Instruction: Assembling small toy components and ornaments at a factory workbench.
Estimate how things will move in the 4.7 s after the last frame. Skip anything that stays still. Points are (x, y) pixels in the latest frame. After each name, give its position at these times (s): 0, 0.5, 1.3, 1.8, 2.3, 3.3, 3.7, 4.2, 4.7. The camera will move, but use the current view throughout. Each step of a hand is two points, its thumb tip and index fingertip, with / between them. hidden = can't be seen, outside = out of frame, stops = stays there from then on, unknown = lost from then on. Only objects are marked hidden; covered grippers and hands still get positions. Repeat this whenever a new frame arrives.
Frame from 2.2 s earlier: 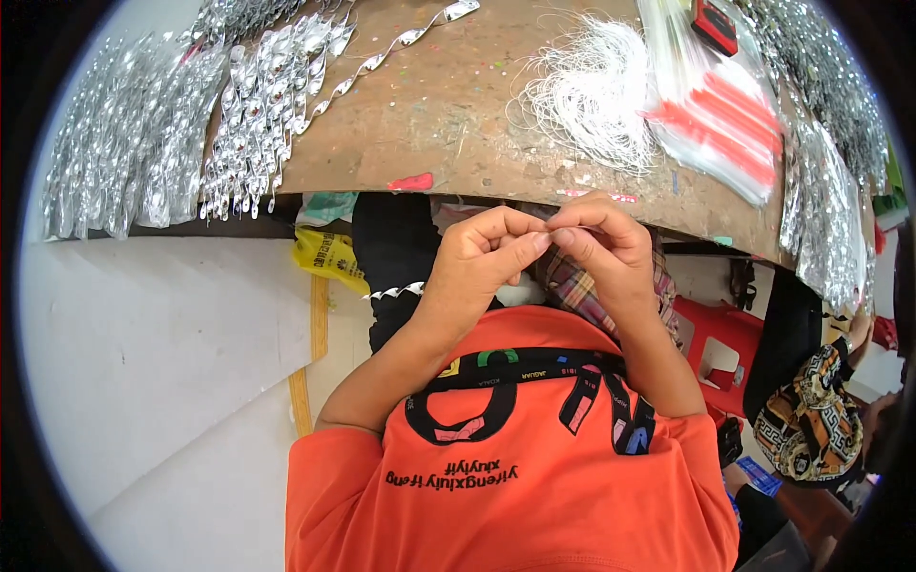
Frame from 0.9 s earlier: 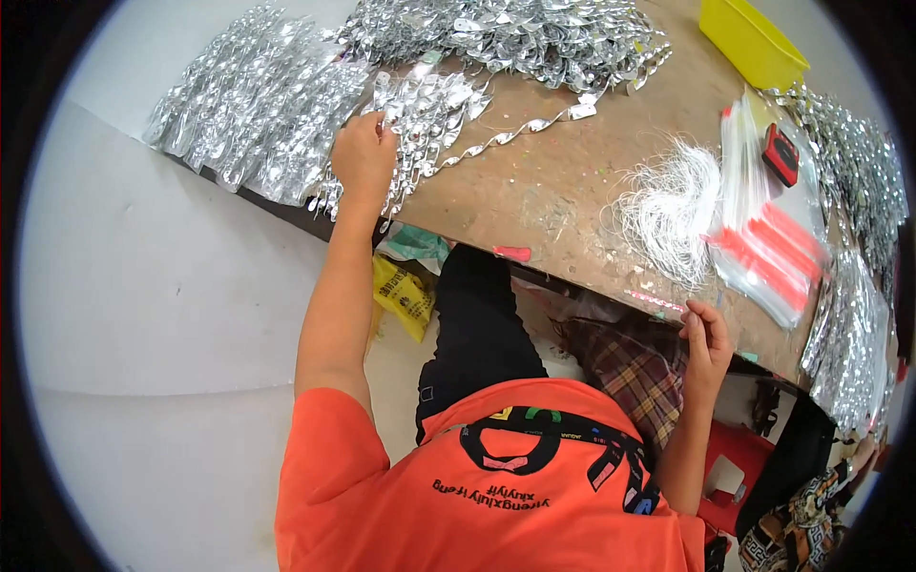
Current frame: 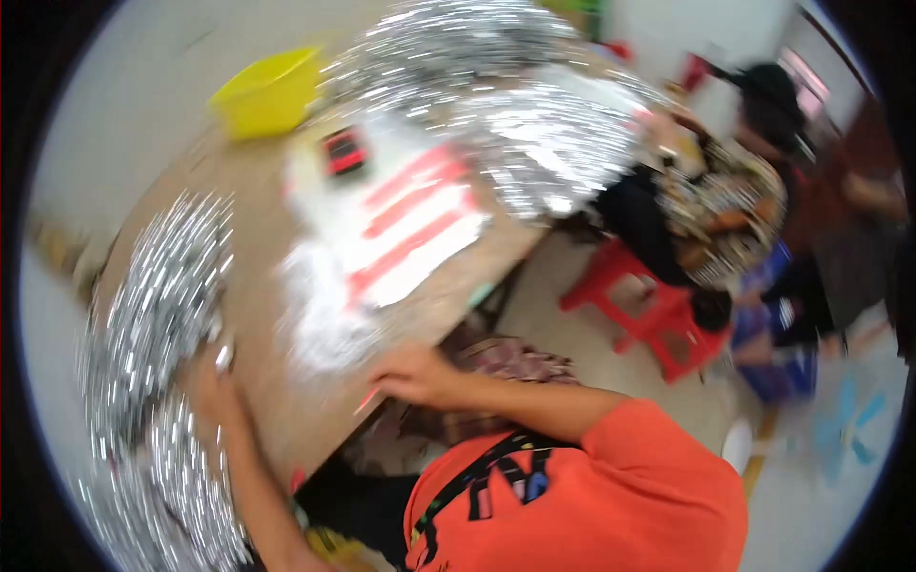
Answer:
silver spiral ornament: (225, 363) (204, 385) (278, 418) (326, 433) (322, 438) (489, 371) (493, 375) (663, 512) (653, 496)
thin white string: hidden hidden hidden (350, 391) (354, 419) (453, 342) (452, 348) (450, 356) (449, 364)
left hand: (217, 374)/(210, 352) (208, 397)/(191, 373) (307, 415)/(306, 379) (345, 435)/(340, 412) (346, 426)/(347, 423) (476, 384)/(492, 367) (497, 399)/(508, 387) (635, 513)/(672, 481) (638, 514)/(670, 476)
right hand: (383, 389)/(377, 381) (343, 378)/(342, 369) (345, 329)/(340, 327) (361, 388)/(355, 384) (367, 413)/(358, 411) (470, 333)/(465, 330) (480, 344)/(472, 340) (464, 354)/(460, 347) (464, 355)/(457, 348)

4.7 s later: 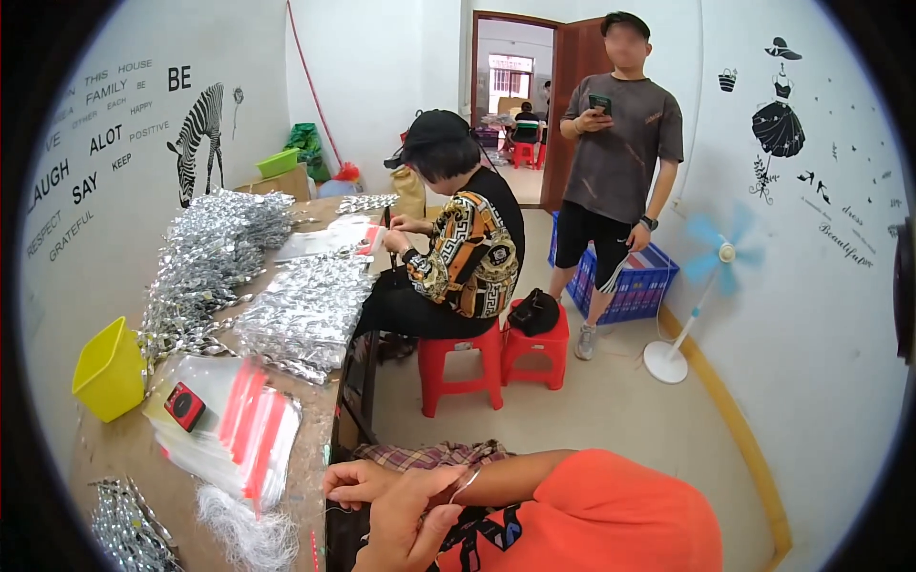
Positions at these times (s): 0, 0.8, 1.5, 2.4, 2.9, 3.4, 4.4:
silver spiral ornament: (462, 486) (339, 521) outside outside outside outside outside
thin white string: (329, 506) (314, 569) outside outside outside outside outside
left hand: (455, 503)/(457, 468) (346, 545)/(338, 514) outside outside outside outside outside
right hand: (331, 495)/(327, 493) (328, 513)/(321, 514) outside outside outside outside outside

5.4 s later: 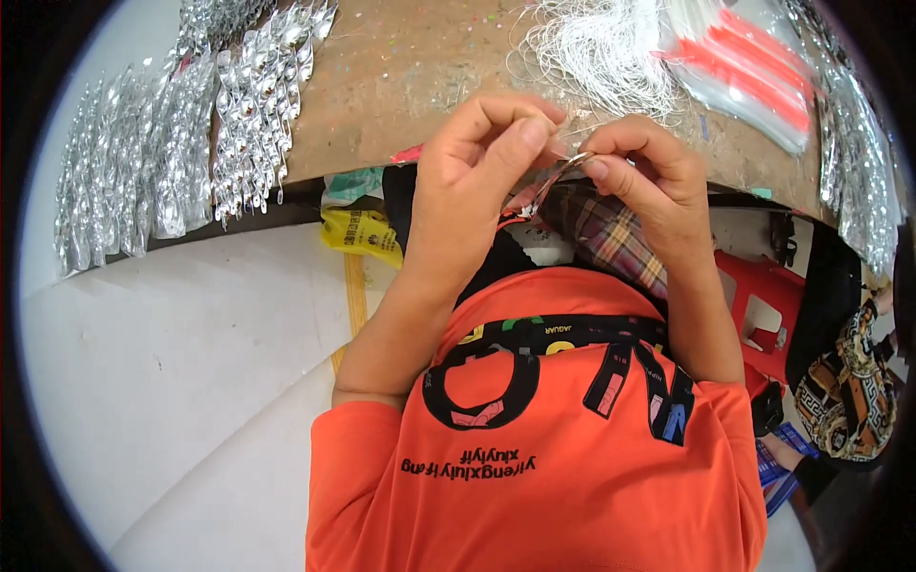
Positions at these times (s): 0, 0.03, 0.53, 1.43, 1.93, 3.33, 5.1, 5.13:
silver spiral ornament: (540, 197) (539, 195) (552, 193) (528, 180) (538, 241) (425, 241) (409, 253) (410, 253)
thin white string: (572, 134) (572, 134) (589, 130) (608, 128) (568, 192) (556, 176) stops
left hand: (537, 124)/(547, 121) (536, 129)/(546, 125) (567, 146)/(572, 145) (529, 195)/(542, 149) (523, 264)/(539, 240) (544, 184)/(546, 187) (536, 173)/(548, 173) (537, 174)/(548, 173)
right hand: (592, 165)/(592, 151) (591, 167)/(591, 153) (605, 161)/(597, 149) (676, 96)/(661, 98) (608, 120)/(592, 128) (579, 177)/(572, 165) stops

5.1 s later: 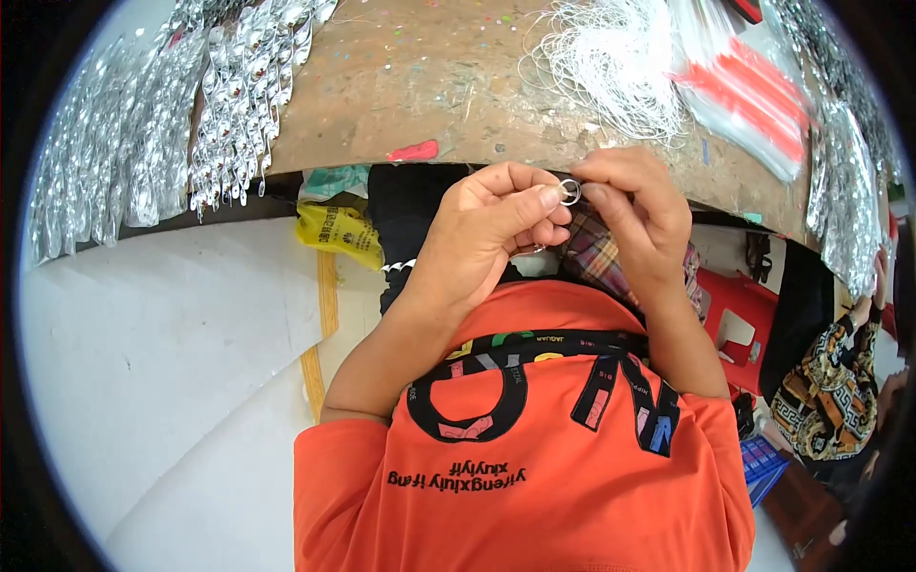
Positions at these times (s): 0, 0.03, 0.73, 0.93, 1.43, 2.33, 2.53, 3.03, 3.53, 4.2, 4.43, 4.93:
silver spiral ornament: (409, 265) (410, 264) (415, 264) (411, 266) (428, 260) (229, 93) (198, 89) (212, 87) hidden hidden hidden hidden
left hand: (548, 188)/(557, 188) (548, 189)/(557, 189) (557, 201)/(557, 195) (554, 203)/(554, 196) (563, 213)/(560, 207) (227, 53)/(227, 47) (200, 15)/(193, 15) (230, 99)/(225, 93) (258, 76)/(230, 52) outside outside outside
right hand: (582, 191)/(577, 179) (583, 191)/(580, 178) (610, 179)/(610, 175) (609, 189)/(602, 170) (590, 200)/(591, 190) (690, 568)/outside outside (684, 524)/outside (664, 167)/(660, 145) (672, 141)/(683, 146) (673, 137)/(680, 141) (672, 146)/(675, 144)

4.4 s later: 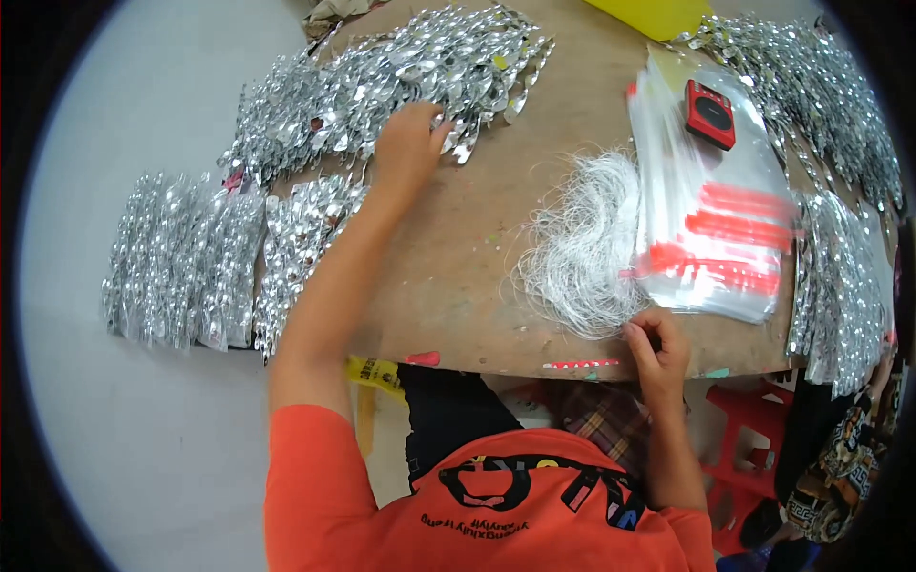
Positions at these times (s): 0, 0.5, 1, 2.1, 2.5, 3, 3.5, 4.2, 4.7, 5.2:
silver spiral ornament: (441, 117) (412, 74) hidden (473, 393) (518, 387) (501, 389) (499, 385) (512, 392) (526, 401) (505, 427)
thin white string: hidden hidden hidden (556, 360) (541, 381) (542, 393) (541, 392) (540, 389) (542, 391) (530, 406)
left hand: (438, 128)/(438, 115) (393, 81)/(387, 74) unknown
right hand: (631, 326)/(637, 329) (630, 335)/(633, 332) (621, 330)/(619, 322) (560, 369)/(555, 371) (551, 388)/(545, 382) (564, 403)/(561, 386) (564, 400)/(564, 398) (552, 401)/(554, 398) (548, 407)/(550, 404) (542, 412)/(546, 404)

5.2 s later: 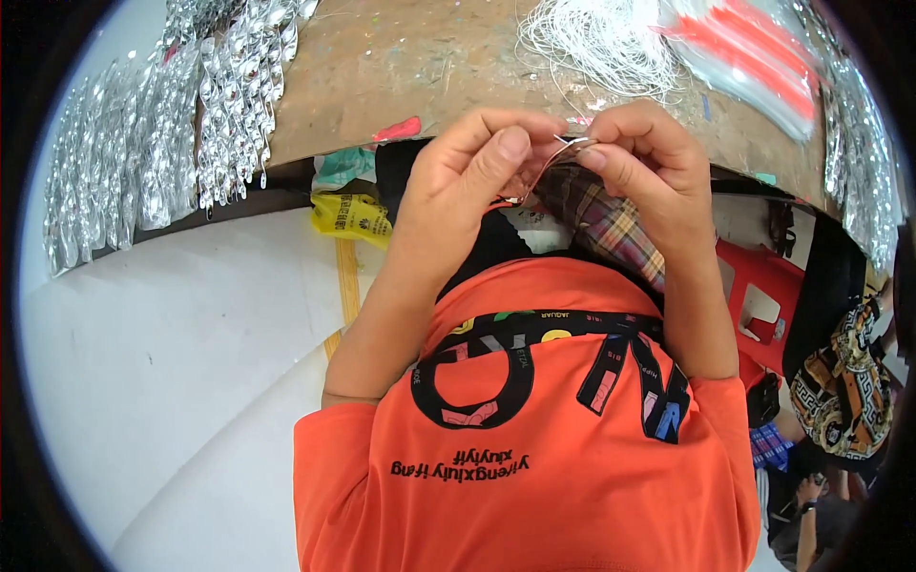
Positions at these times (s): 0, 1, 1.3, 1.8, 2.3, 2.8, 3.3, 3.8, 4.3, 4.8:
silver spiral ornament: (534, 182) (528, 156) (482, 181) (469, 213) (435, 232) (397, 254) (404, 241) (406, 241) (408, 236) (392, 250)
thin white string: (571, 140) (583, 123) (559, 129) (531, 158) (540, 174) (563, 161) (557, 163) (539, 152) (553, 157) (546, 168)
left hand: (535, 144)/(549, 121) (538, 174)/(552, 123) (478, 202)/(493, 153) (471, 233)/(481, 188) (529, 222)/(539, 189) (533, 182)/(538, 175) (534, 175)/(537, 174) (535, 170)/(545, 159) (533, 172)/(537, 167) (531, 164)/(545, 163)
right hand: (587, 155)/(593, 141) (632, 95)/(621, 102) (639, 89)/(631, 94) (596, 108)/(588, 114) (569, 140)/(562, 144) (593, 138)/(582, 124) (581, 168)/(573, 142) (567, 166)/(565, 158) stops

